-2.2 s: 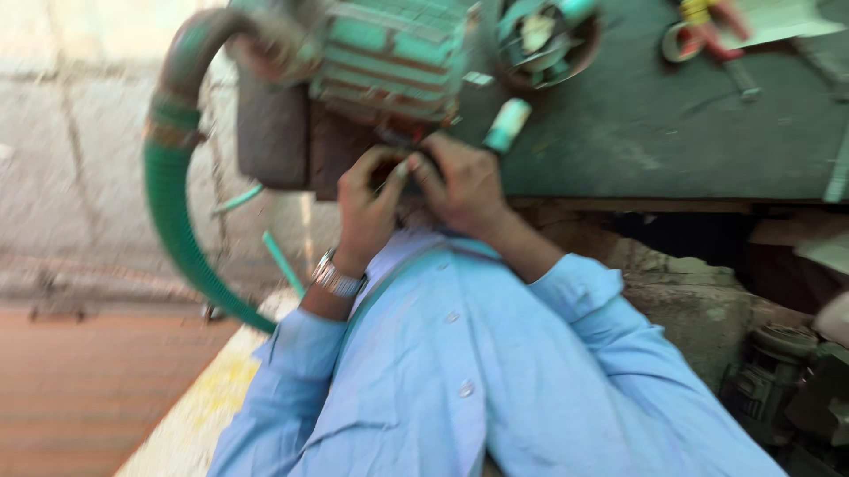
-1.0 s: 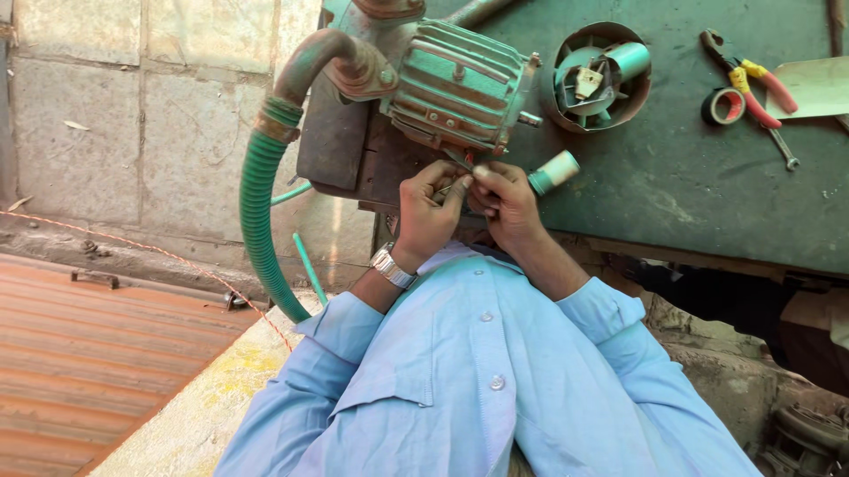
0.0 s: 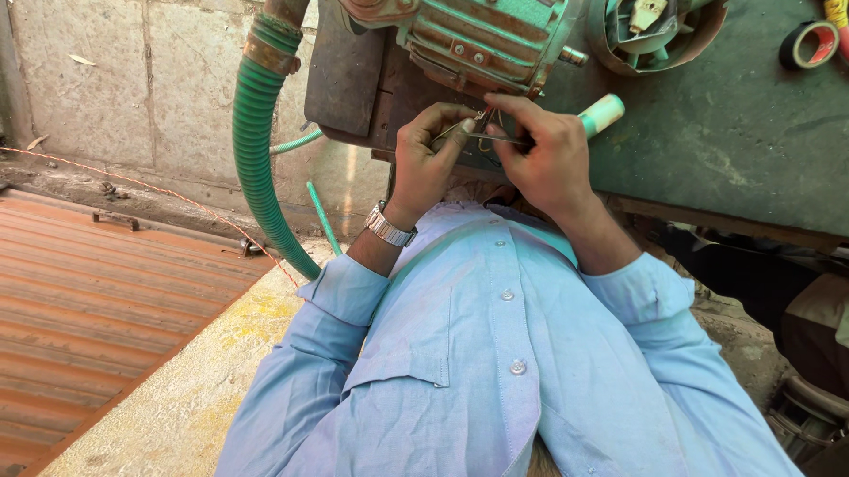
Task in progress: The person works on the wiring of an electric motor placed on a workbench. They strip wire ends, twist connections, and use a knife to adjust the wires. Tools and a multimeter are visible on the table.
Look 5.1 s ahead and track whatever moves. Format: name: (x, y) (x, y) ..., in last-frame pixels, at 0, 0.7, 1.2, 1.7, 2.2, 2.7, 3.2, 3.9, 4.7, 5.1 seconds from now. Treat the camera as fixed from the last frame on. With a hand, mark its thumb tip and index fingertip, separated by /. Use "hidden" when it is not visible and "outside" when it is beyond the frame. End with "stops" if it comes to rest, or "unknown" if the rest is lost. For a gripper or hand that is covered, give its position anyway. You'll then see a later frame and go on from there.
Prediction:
dark-handled knife: (509, 140) (516, 137) (520, 138) (517, 139) (494, 127) (492, 129) (495, 128) stops
right hand: (491, 132)/(492, 97) (490, 115)/(493, 109) (493, 115)/(496, 111) (516, 144)/(501, 139) (492, 132)/(499, 133) stops

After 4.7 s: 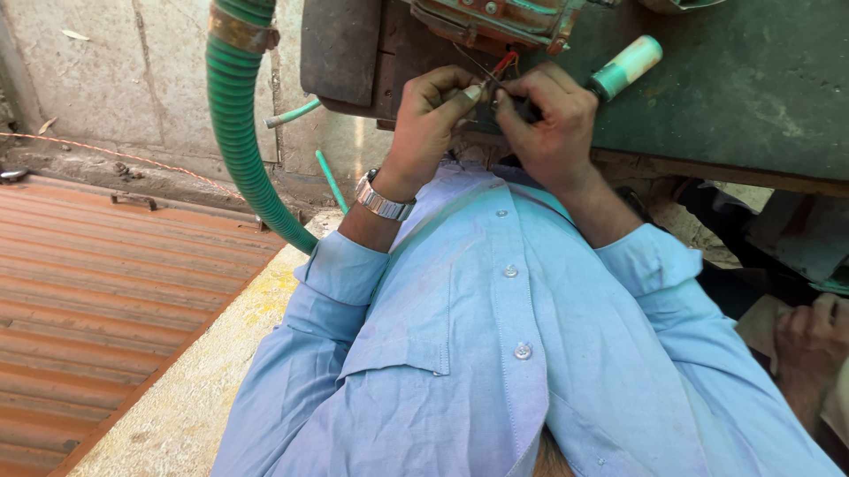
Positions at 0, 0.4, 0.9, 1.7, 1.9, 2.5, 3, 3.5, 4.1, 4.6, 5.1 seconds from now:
dark-handled knife: (501, 83) (505, 88) (542, 76) (515, 96) (541, 89) (547, 81) (533, 71) (532, 67) (536, 60) (526, 90) (537, 95)
red and yellow motor wires: (499, 72) (502, 72) (503, 68) (499, 71) (502, 73) (502, 72) (497, 72) (496, 74) (503, 71) (516, 74) (510, 76)
left hand: (478, 86)/(484, 95) (482, 93)/(479, 97) (481, 85)/(475, 87) (483, 89)/(486, 78) (484, 91)/(491, 77) (487, 89)/(493, 78) (475, 92)/(473, 79) (474, 93)/(476, 84) (488, 88)/(488, 76) (500, 86)/(508, 63) (504, 78)/(509, 62)
right hand: (501, 93)/(511, 93) (503, 97)/(511, 96) (542, 82)/(543, 66) (502, 91)/(500, 74) (508, 81)/(511, 75) (495, 83)/(510, 67) (500, 91)/(495, 92) (497, 87)/(500, 92) (517, 85)/(515, 94) (522, 84)/(525, 80) (523, 85)/(527, 85)

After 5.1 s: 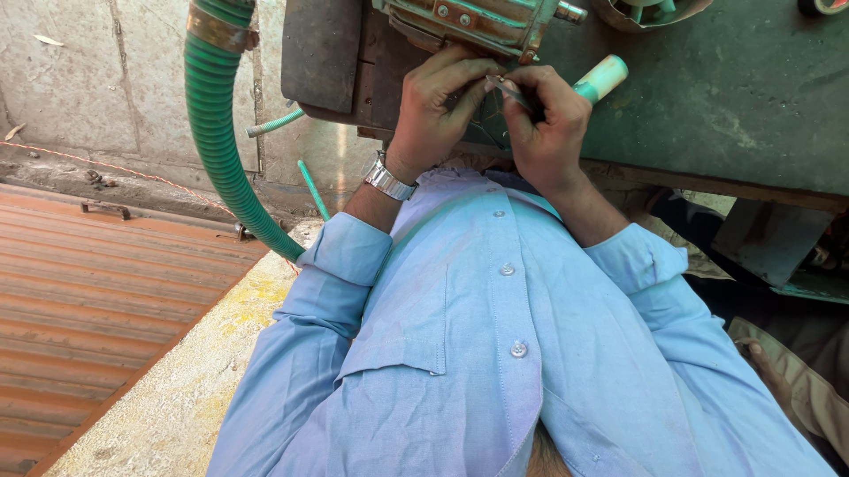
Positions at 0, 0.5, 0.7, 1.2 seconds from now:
dark-handled knife: (523, 98) (720, 70) (751, 65) (760, 77)
red and yellow motor wires: (496, 80) (510, 90) (506, 94) (494, 99)
left hand: (490, 82)/(495, 66) (504, 73)/(510, 60) (501, 71)/(504, 57) (492, 75)/(492, 62)
right hand: (508, 88)/(512, 88) (712, 64)/(719, 36) (742, 64)/(760, 33) (761, 92)/(780, 72)

